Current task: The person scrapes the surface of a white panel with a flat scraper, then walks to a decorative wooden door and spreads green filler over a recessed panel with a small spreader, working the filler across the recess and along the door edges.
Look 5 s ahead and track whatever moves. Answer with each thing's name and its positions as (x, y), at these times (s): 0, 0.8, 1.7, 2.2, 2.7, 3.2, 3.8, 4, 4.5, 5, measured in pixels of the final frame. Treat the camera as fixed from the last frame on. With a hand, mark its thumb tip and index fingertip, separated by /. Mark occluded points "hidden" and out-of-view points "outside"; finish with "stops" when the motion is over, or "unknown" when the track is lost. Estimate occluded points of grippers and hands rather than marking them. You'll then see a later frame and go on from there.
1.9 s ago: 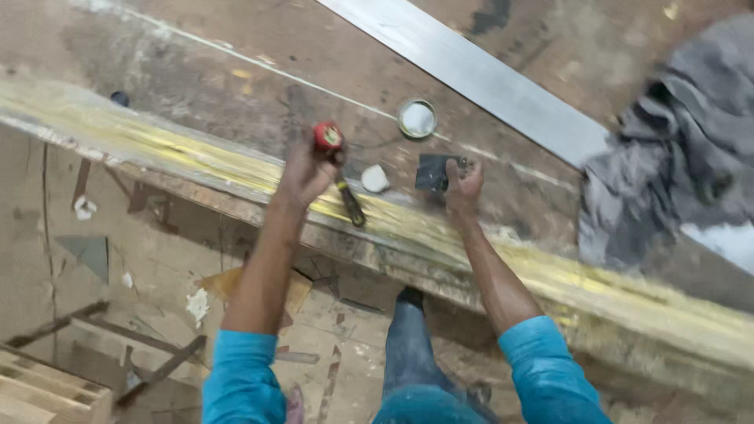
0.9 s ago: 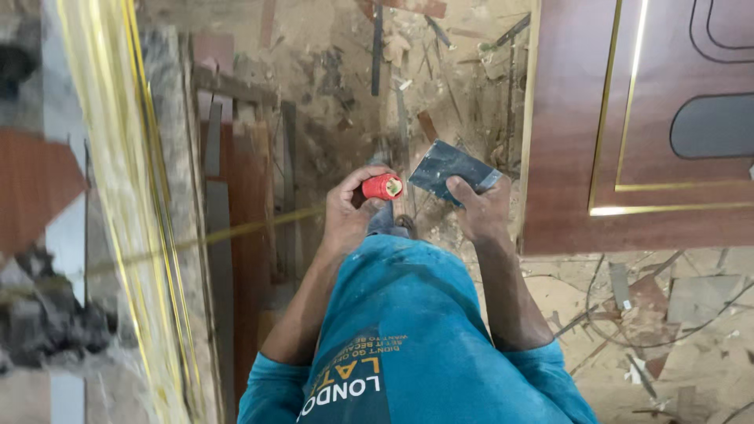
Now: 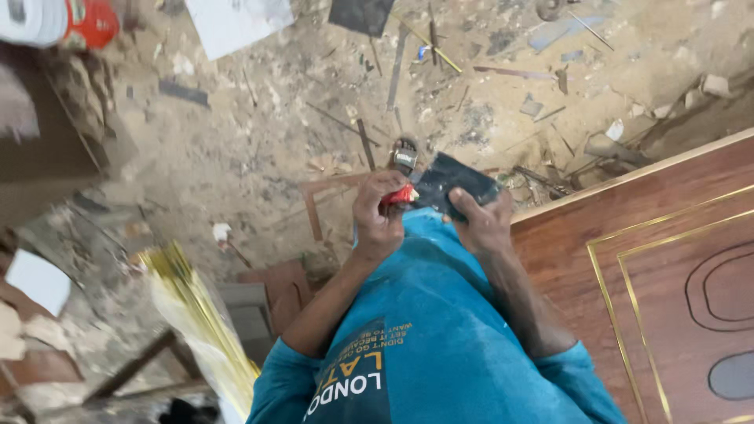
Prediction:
dark flat spreader: (455, 187) (748, 11) outside outside (711, 189) (727, 235) (735, 277) outside (718, 245) (693, 253)
small red tube: (399, 194) outside outside outside outside stops
left hand: (404, 195)/(400, 184) outside outside outside outside outside outside outside outside outside
right hand: (450, 193)/(448, 182) (752, 13)/(746, 19) outside outside (716, 189)/(703, 193) (736, 230)/(715, 242) (740, 270)/(734, 274) outside (722, 233)/(708, 240) (705, 250)/(685, 258)

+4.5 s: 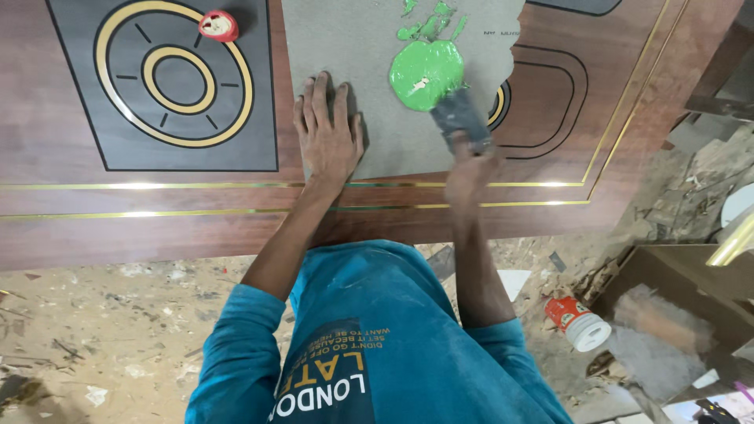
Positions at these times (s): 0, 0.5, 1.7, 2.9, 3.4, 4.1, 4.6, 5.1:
dark flat spreader: (461, 119) (467, 104) (449, 81) (432, 19) (464, 47) (455, 46) (412, 97) (448, 105)
left hand: (357, 116)/(340, 83) (357, 83)/(343, 43) (366, 78)/(366, 40) (358, 80)/(357, 44) (359, 78)/(356, 41) (363, 74)/(360, 40) (361, 77)/(361, 46) (365, 82)/(363, 47)
right hand: (459, 137)/(469, 132) (461, 106)/(469, 94) (439, 100)/(426, 84) (451, 18)/(450, 14) (454, 72)/(444, 45) (441, 69)/(428, 59) (431, 77)/(419, 68) (448, 116)/(439, 100)

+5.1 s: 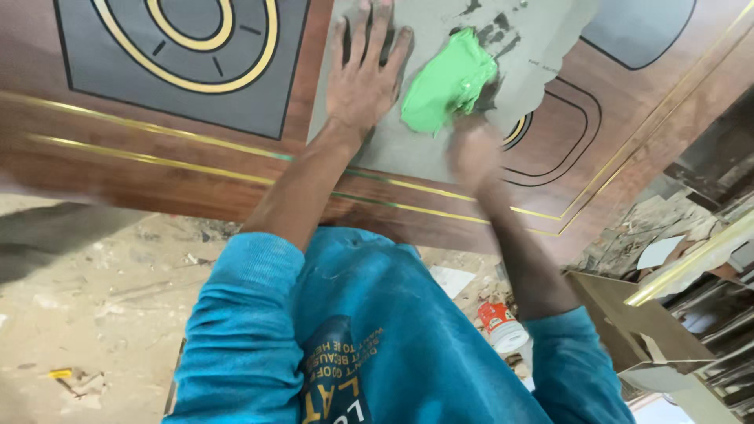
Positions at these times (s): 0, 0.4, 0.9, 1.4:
dark flat spreader: (465, 115) (486, 89) (495, 36) (498, 86)
left hand: (393, 69)/(403, 33) (396, 64)/(403, 30) (387, 67)/(398, 26) (385, 61)/(392, 21)
right hand: (463, 126)/(459, 108) (468, 102)/(463, 94) (489, 67)/(496, 52) (473, 105)/(470, 100)

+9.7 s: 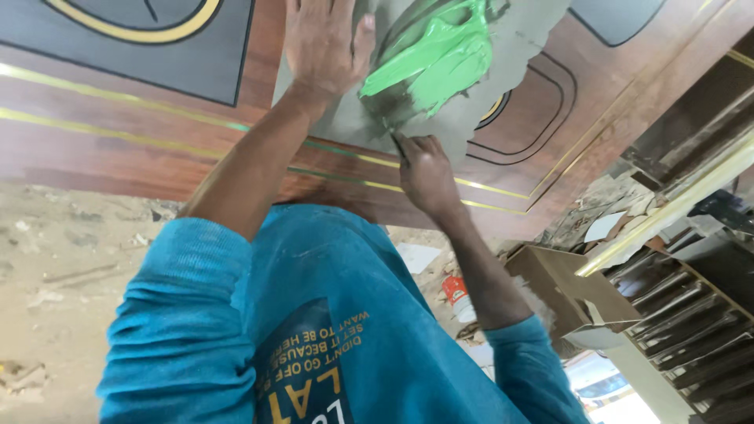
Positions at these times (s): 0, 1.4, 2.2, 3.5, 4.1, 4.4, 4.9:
dark flat spreader: (398, 141) (498, 75) (407, 130) (441, 90) (478, 104) (403, 128) (395, 134)
left hand: (365, 25)/outside (358, 22)/outside (379, 42)/(378, 14) (385, 34)/outside (376, 33)/outside (376, 31)/outside (387, 35)/outside
right hand: (411, 155)/(406, 133) (496, 87)/(491, 66) (414, 125)/(419, 121) (442, 107)/(445, 85) (473, 109)/(477, 94) (405, 128)/(407, 113) (407, 139)/(413, 117)

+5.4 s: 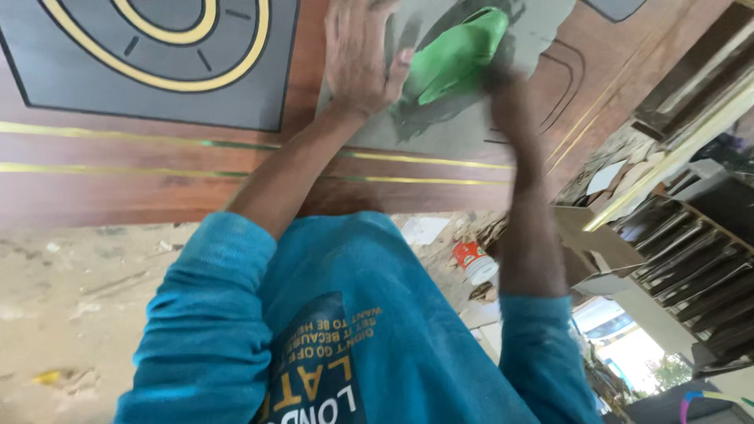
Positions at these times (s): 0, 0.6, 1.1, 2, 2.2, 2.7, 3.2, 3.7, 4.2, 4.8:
dark flat spreader: (495, 78) (407, 78) (505, 7) (504, 56) (411, 92) (395, 100) (466, 1) (474, 42) (461, 64) (391, 117)
left hand: (407, 46)/(388, 1) (394, 30)/outside (352, 29)/outside (341, 26)/outside (338, 26)/outside (335, 35)/outside (335, 31)/outside (331, 34)/outside (333, 35)/outside (344, 30)/outside
right hand: (470, 81)/(466, 65) (418, 87)/(419, 64) (491, 0)/(503, 10) (480, 56)/(484, 58) (409, 96)/(412, 92) (407, 93)/(405, 80) (444, 13)/outside (440, 62)/(440, 60) (449, 58)/(455, 50) (381, 132)/(383, 103)

